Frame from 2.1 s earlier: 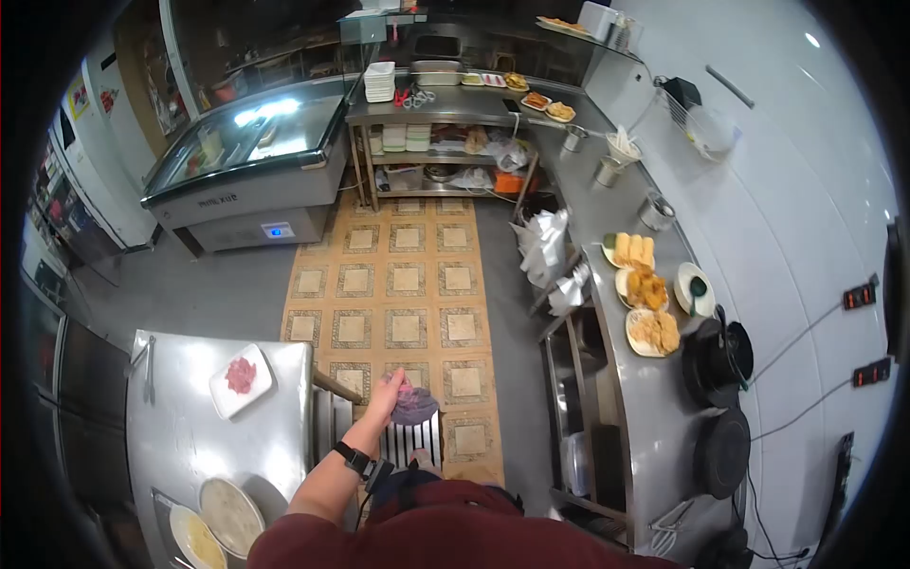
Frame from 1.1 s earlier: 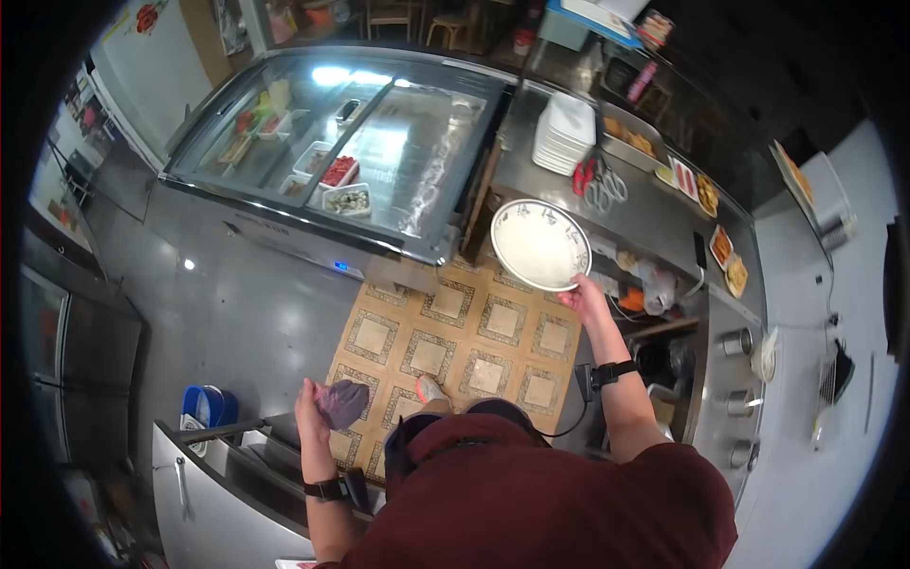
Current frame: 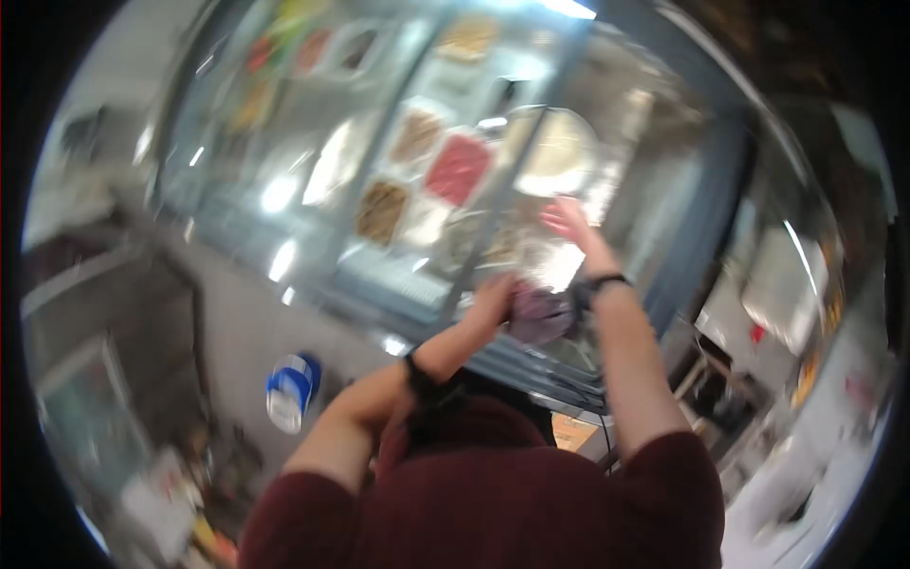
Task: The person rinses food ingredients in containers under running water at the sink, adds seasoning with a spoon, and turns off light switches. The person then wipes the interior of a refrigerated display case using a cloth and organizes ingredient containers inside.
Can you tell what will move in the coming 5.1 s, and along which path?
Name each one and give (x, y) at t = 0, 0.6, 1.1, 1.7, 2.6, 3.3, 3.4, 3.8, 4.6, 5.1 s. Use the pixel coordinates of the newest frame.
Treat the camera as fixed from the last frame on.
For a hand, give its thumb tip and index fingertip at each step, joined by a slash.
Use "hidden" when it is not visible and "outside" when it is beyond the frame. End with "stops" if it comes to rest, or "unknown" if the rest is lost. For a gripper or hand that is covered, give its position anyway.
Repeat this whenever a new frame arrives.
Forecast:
pink and purple cloth: (539, 313) (581, 294) (615, 301) (641, 259) (628, 145) (619, 167) (616, 164) (546, 75) (625, 175) (599, 224)
white bowl with blue pattern: (549, 151) (549, 151) (549, 151) (549, 151) (549, 151) (546, 153) (552, 149) (556, 167) (570, 167) (576, 181)
left hand: (514, 276)/(524, 284) (569, 291)/(566, 281) (593, 308)/(590, 306) (593, 260)/(589, 240) (528, 230)/(544, 221) (544, 191)/(533, 192) (545, 194)/(529, 187) (544, 212)/(526, 201) (548, 221)/(533, 209) (547, 234)/(532, 220)
right hand: (557, 195)/(552, 198) (616, 291)/(605, 278) (633, 316)/(629, 302) (693, 303)/(697, 289) (611, 119)/(639, 127) (599, 169)/(635, 155) (595, 162)/(628, 144) (530, 83)/(526, 59) (615, 172)/(642, 166) (577, 212)/(615, 210)

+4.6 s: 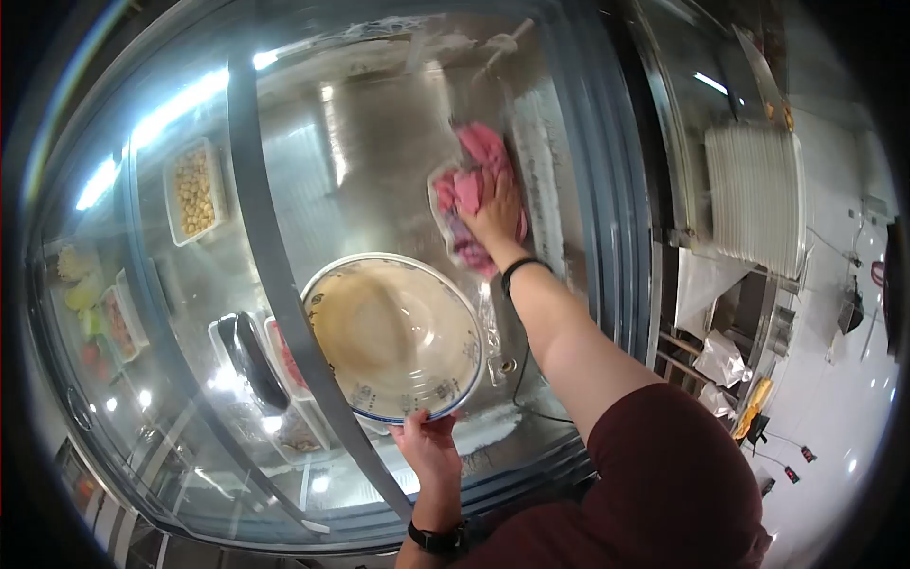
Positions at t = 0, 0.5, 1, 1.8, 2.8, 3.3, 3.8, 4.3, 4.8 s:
pink and purple cloth: (478, 196) (489, 281) (468, 118) (476, 257) (479, 346) (369, 276) (368, 284) (474, 338) (474, 338)
white bowl with blue pattern: (391, 339) (412, 350) (400, 313) (417, 363) (457, 233) (457, 233) (457, 233) (467, 226) (367, 120)
white container of oysters: hidden hidden hidden hidden (389, 378) (397, 383) (402, 386) (416, 374) (451, 248)
left hand: (422, 413)/(398, 396) (432, 425)/(408, 406) (419, 391)/(396, 377) (428, 429)/(410, 408) (413, 377)/(417, 368) (427, 401)/(419, 395) (430, 406)/(416, 409) (442, 399)/(421, 400) (434, 279)/(423, 267)
right hand: (463, 203)/(490, 170) (455, 292)/(495, 252) (433, 117)/(446, 88) (463, 260)/(466, 229) (477, 370)/(461, 350) (359, 296)/(347, 258) (364, 310)/(353, 295) (499, 263)/(501, 257) (465, 117)/(467, 114)

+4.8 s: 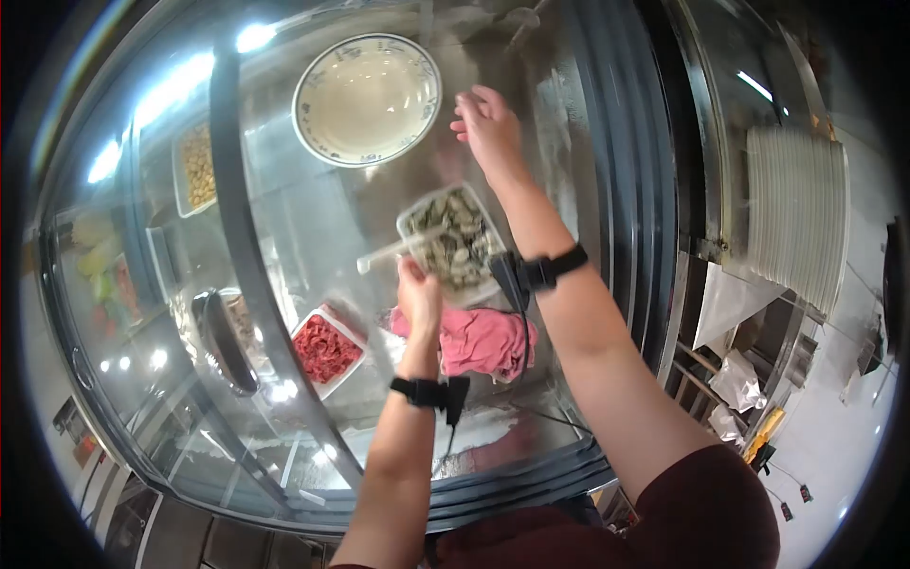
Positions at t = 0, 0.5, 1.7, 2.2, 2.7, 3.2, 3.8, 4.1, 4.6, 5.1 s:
pink and purple cloth: (472, 341) (477, 334) (421, 379) (423, 350) (248, 214) (246, 313) (282, 386) (282, 386) (307, 374) (331, 375)
white container of oysters: (452, 242) (482, 134) stops
white container of red meat: (324, 350) (324, 350) (469, 305) (489, 243) stops
white container of pale meat slices: (238, 327) (238, 327) (238, 327) (238, 327) (238, 327) (238, 327) (238, 327) (248, 312) (338, 208) (338, 208)
left hand: (430, 275)/(419, 261) (441, 295)/(420, 267) (411, 438)/(410, 424) (336, 503)/(329, 487) (272, 506)/(267, 487) (254, 521)/(249, 503) (258, 544)/(256, 526) (251, 537)/(251, 518) (246, 542)/(245, 527) (246, 532)/(242, 513)
right hand: (464, 98)/(470, 95) (414, 290)/(416, 278) (511, 322)/(512, 319) (445, 378)/(427, 349) (251, 207)/(251, 175) (295, 306)/(273, 293) (271, 310)/(261, 310) (241, 283)/(247, 277) (330, 391)/(310, 368) (371, 398)/(360, 393)

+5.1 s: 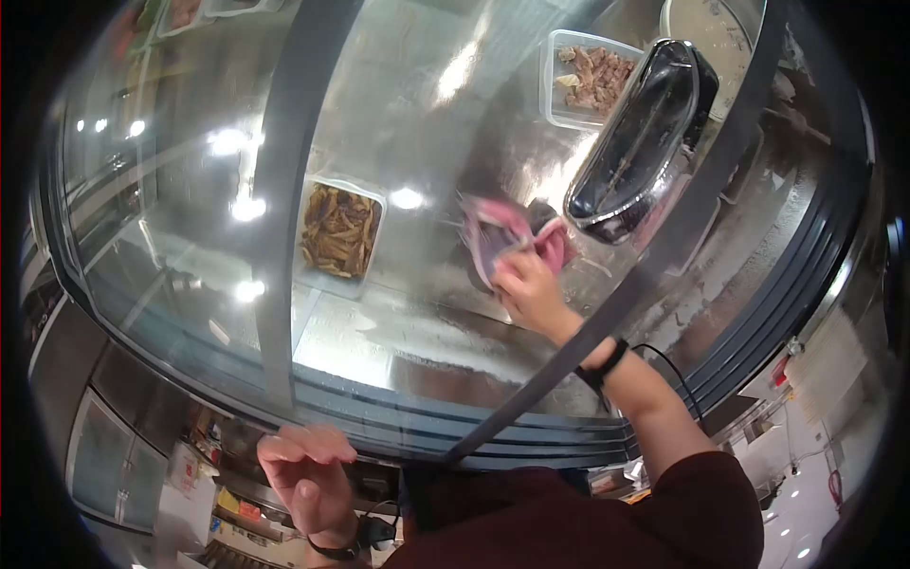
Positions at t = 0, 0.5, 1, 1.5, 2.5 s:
pink and purple cloth: (512, 242) (534, 238) (447, 194) (426, 17) (457, 295)
left hand: (313, 497)/(294, 447) (319, 520)/(299, 476) (311, 496)/(296, 458) (285, 464)/(261, 421) outside/(305, 528)
right hand: (508, 289)/(499, 278) (553, 244)/(558, 209) (436, 233)/(429, 183) (380, 29)/outside (424, 300)/(425, 274)

